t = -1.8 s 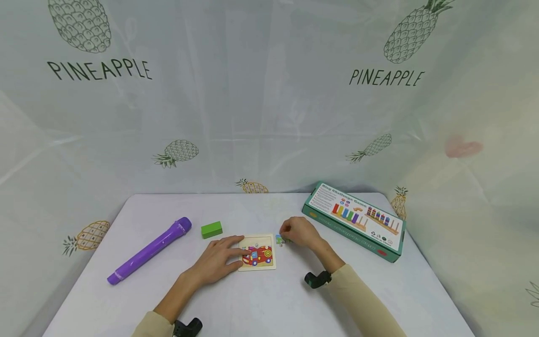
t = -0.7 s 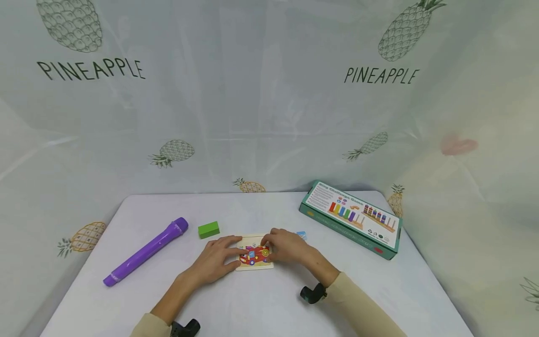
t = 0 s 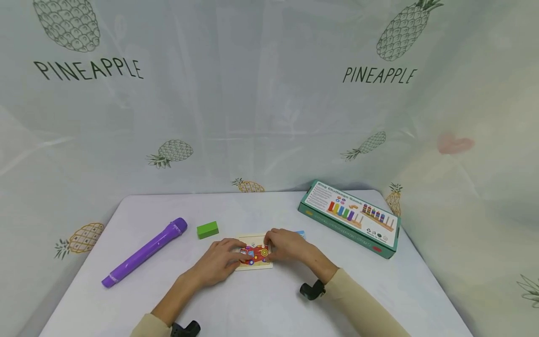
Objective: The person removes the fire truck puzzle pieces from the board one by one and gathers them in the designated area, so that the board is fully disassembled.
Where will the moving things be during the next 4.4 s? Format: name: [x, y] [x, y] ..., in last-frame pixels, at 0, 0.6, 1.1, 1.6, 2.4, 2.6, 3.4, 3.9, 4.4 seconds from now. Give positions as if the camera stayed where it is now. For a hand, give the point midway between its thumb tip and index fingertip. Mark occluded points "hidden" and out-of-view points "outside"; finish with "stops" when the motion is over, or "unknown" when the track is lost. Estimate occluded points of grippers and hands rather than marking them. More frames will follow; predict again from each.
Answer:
red puzzle piece with yellow hose reel: [264, 252] [264, 252] [264, 252] [264, 251] [265, 249] [265, 250] [265, 249] [265, 242] [294, 244]
right hand: [266, 257] [267, 256] [266, 257] [265, 253] [265, 255] [265, 255] [267, 254] [265, 244] [298, 244]

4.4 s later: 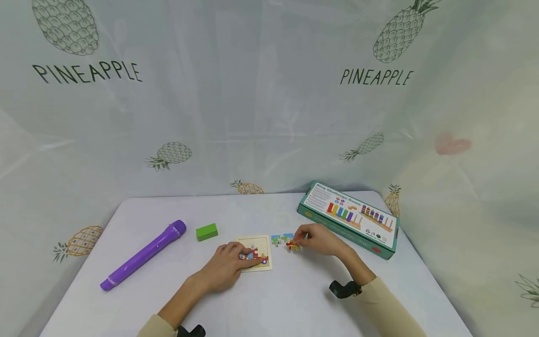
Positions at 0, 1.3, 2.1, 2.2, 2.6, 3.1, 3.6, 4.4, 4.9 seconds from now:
right hand: [297, 245] [308, 250] [307, 250] [307, 250] [306, 246] [283, 247] [257, 253] [253, 255] [254, 256]

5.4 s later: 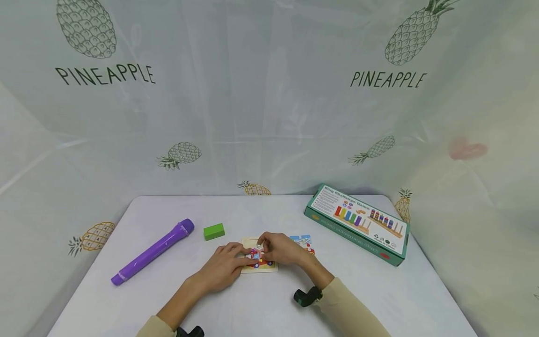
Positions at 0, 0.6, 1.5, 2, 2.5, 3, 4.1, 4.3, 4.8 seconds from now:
red puzzle piece with blue window: [259, 254] [259, 253] [274, 247] [296, 252] stops
right hand: [260, 255] [260, 253] [277, 242] [298, 249] [299, 250] [298, 250] [253, 260] stops

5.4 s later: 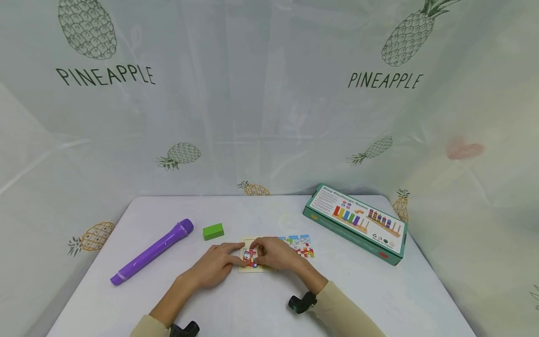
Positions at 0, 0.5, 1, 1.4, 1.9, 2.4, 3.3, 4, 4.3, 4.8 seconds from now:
puzzle piece with truck front: [249, 254] [250, 254] [250, 253] [250, 253] [248, 254] [249, 254] [249, 254] [249, 254] [249, 254] [254, 243]
right hand: [253, 259] [252, 259] [252, 259] [252, 259] [252, 256] [251, 260] [251, 258] [251, 258] [250, 259] [258, 246]

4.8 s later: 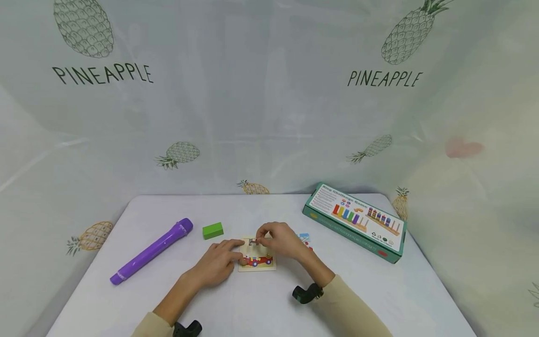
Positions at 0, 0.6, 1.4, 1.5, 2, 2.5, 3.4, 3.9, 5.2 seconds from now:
puzzle piece with truck front: [253, 242] [271, 241] [282, 252] [282, 252] [283, 252] [282, 253] [282, 253] hidden hidden
right hand: [258, 245] [276, 241] [286, 253] [285, 253] [285, 253] [285, 254] [285, 255] [276, 257] [267, 265]

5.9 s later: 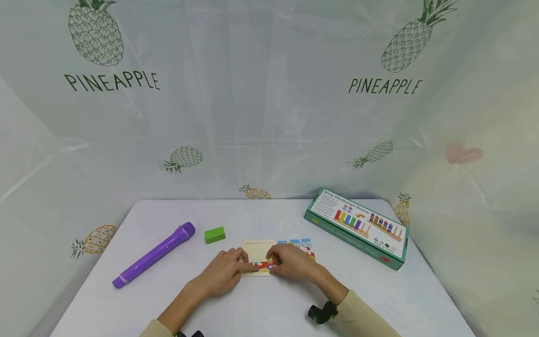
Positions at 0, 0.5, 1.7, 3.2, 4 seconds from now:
corner puzzle piece with rear wheel: [269, 266] [271, 265] [309, 268] [313, 270] hidden
right hand: [269, 269] [270, 269] [310, 266] [300, 266] [260, 273]

